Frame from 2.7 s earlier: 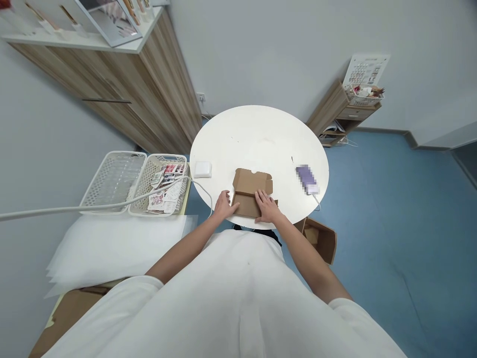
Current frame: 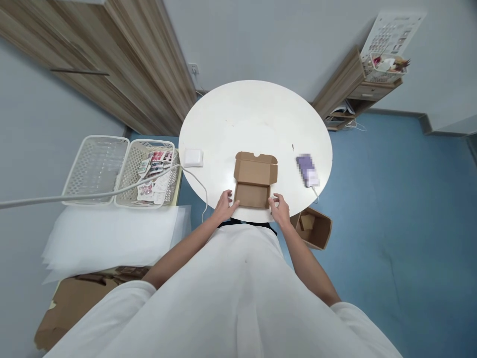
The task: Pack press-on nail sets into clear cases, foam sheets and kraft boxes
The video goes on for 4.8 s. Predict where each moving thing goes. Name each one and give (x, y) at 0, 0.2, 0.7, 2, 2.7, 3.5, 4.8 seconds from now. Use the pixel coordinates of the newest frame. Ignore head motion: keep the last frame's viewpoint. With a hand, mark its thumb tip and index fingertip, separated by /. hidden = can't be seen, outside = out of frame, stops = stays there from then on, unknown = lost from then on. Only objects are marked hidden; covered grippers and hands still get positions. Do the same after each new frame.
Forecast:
kraft cardboard box: (254, 183) (257, 178) (269, 161) (273, 159) stops
white foam-wrapped packet: (193, 157) (193, 157) (193, 157) (193, 157) (198, 160) (255, 167) (268, 177)
left hand: (239, 201)/(234, 192) (242, 197)/(239, 189) (253, 186)/(251, 173) (197, 176)/(188, 167) (192, 163)/(191, 160) (251, 179)/(246, 165) (265, 173)/(264, 167)
right hand: (270, 198)/(273, 194) (272, 197)/(272, 192) (285, 183)/(281, 179) (220, 178)/(221, 174) (204, 161)/(207, 160) (262, 173)/(264, 168) (273, 183)/(273, 175)

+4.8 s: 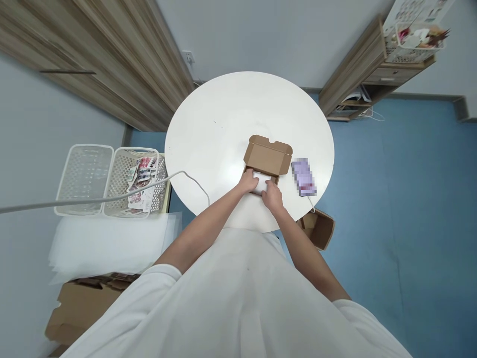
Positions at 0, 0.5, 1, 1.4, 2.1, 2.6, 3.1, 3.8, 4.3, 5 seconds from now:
kraft cardboard box: (266, 165) (266, 165) (257, 168) (257, 167) (251, 169) (252, 167) (256, 184) (254, 184) (252, 186) (239, 188)
right hand: (265, 192)/(265, 182) (269, 191)/(269, 182) (270, 194)/(270, 182) (263, 191)/(270, 182) (287, 153)/(273, 162) (282, 150)/(265, 160) (278, 176)/(270, 174) (263, 202)/(265, 191) (259, 205)/(264, 192) (256, 193)/(258, 181)

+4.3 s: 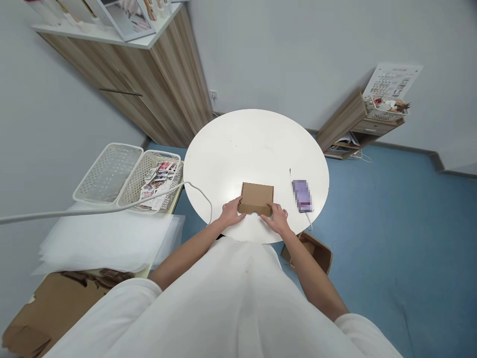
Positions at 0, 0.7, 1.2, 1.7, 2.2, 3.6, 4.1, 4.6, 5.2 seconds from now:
kraft cardboard box: (256, 198) (246, 197) (247, 191) (247, 192) (244, 193) (248, 210) (248, 211) (259, 213) (333, 259)
left hand: (245, 213)/(244, 197) (231, 196)/(234, 187) (232, 189)/(234, 180) (231, 189)/(234, 181) (230, 187)/(231, 185) (235, 217)/(231, 209) (236, 216)/(233, 203) (246, 219)/(245, 203) (325, 261)/(324, 238)
right hand: (262, 215)/(267, 205) (261, 201)/(263, 193) (264, 186)/(263, 199) (262, 193)/(262, 189) (259, 193)/(258, 193) (258, 225)/(266, 215) (259, 213)/(265, 208) (272, 223)/(279, 212) (339, 276)/(350, 276)

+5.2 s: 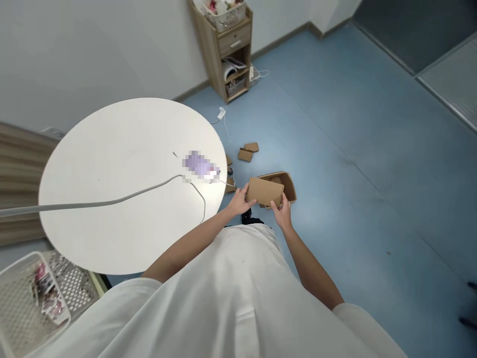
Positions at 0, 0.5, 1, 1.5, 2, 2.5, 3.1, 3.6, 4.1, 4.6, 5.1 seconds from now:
kraft cardboard box: (265, 192) (276, 186) hidden hidden hidden hidden hidden hidden hidden hidden hidden
card of green press-on nails: hidden hidden hidden hidden hidden hidden (15, 305) (27, 301) (7, 336) (88, 298) (131, 248)
left hand: (256, 201)/(248, 183) (264, 202)/(263, 190) (213, 199)/(210, 193) (171, 236)/(170, 229) (103, 308)/(101, 301) (66, 335)/(63, 330) (30, 307)/(35, 303) (28, 309)/(40, 297) (20, 339)/(14, 339) (93, 297)/(89, 288) (134, 253)/(126, 242)
right hand: (272, 202)/(282, 192) (275, 207)/(284, 197) (235, 186)/(233, 177) (191, 186)/(199, 172) (98, 272)/(96, 255) (68, 292)/(72, 277) (24, 301)/(23, 295) (38, 295)/(37, 286) (17, 336)/(21, 319) (87, 295)/(97, 281) (133, 250)/(136, 234)

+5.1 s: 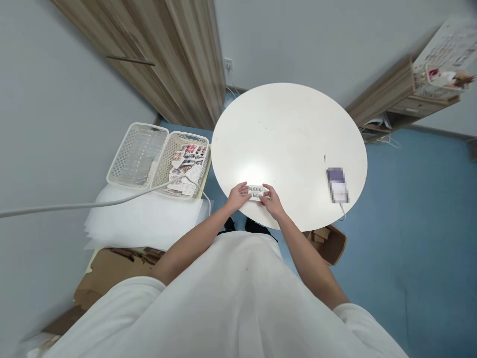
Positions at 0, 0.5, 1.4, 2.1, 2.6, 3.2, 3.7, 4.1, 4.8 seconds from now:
card of green press-on nails: (256, 192) (267, 192) (239, 181) (230, 170) (229, 169) (230, 165) (227, 165) (227, 165) (226, 160)
left hand: (251, 196)/(247, 182) (261, 200)/(261, 184) (234, 188)/(235, 175) (226, 186)/(228, 177) (224, 178)/(228, 168) (226, 175)/(230, 167) (223, 180)/(227, 173) stops
right hand: (260, 196)/(262, 185) (272, 202)/(272, 185) (245, 189)/(244, 176) (233, 187)/(233, 177) (230, 184)/(231, 178) (229, 182)/(230, 175) (233, 177)/(234, 170) (230, 183)/(231, 176) (230, 179)/(231, 171)

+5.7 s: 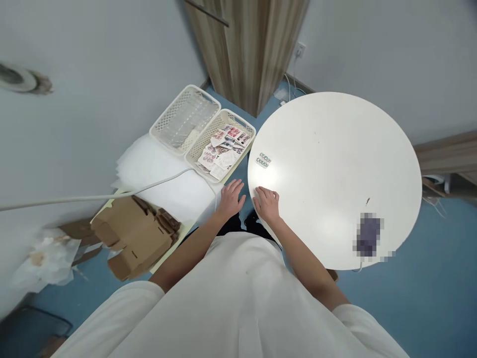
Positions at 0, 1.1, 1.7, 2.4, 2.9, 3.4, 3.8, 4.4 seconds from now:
clear plastic case: hidden hidden (197, 130) (196, 135) (203, 164) (260, 201) (303, 214) (315, 221)
left hand: (244, 197)/(244, 186) (186, 166)/(185, 153) (194, 136)/(193, 125) (195, 139)/(190, 126) (195, 160)/(200, 155) (262, 193)/(259, 194) (306, 206)/(299, 204) (324, 220)/(317, 207)
right hand: (255, 199)/(255, 191) (203, 154)/(203, 146) (200, 131)/(201, 126) (200, 132)/(200, 130) (205, 167)/(210, 162) (265, 204)/(267, 194) (303, 223)/(308, 208) (321, 229)/(321, 214)

